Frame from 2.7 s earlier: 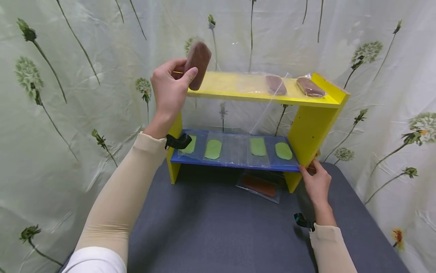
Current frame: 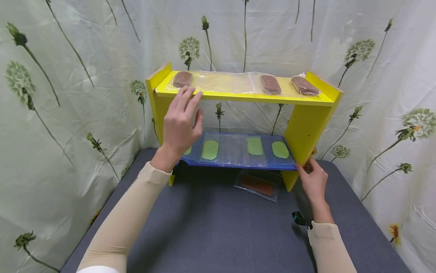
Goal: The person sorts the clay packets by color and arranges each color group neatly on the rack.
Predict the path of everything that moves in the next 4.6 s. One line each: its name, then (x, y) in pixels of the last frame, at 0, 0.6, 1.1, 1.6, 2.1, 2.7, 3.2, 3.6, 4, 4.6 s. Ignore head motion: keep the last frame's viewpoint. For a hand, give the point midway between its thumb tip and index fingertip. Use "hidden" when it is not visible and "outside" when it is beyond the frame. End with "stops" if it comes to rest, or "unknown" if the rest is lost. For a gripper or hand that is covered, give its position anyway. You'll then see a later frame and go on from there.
brown clay packet in clear bag: (257, 185) (257, 185) (257, 185) (257, 185) (257, 185) (257, 187) (257, 188) (256, 195) (257, 197) (254, 189)
left hand: (198, 100) (211, 144) (234, 177) (244, 185) (254, 184) (254, 192) (252, 193) (249, 196) (244, 197) (245, 194)

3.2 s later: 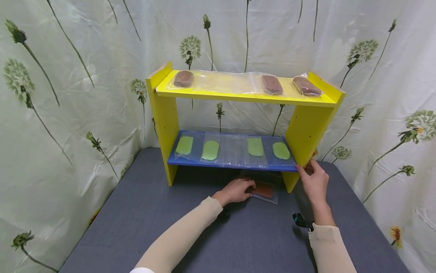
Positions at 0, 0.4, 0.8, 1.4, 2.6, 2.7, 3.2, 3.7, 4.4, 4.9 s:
brown clay packet in clear bag: (258, 189) (256, 196) (257, 198) (255, 190) (243, 115) (241, 108) (226, 72) (217, 60) (213, 76) (214, 79)
left hand: (253, 194) (249, 197) (244, 198) (245, 194) (239, 121) (237, 113) (228, 81) (222, 62) (218, 71) (217, 74)

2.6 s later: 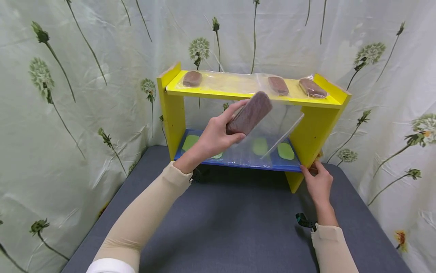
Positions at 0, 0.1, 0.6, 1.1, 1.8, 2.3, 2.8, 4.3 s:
brown clay packet in clear bag: (249, 114) (248, 108) (235, 72) (226, 61) (221, 76) (222, 79) (224, 81) (229, 83)
left hand: (245, 120) (244, 112) (236, 81) (230, 63) (226, 72) (224, 75) (225, 81) (222, 75)

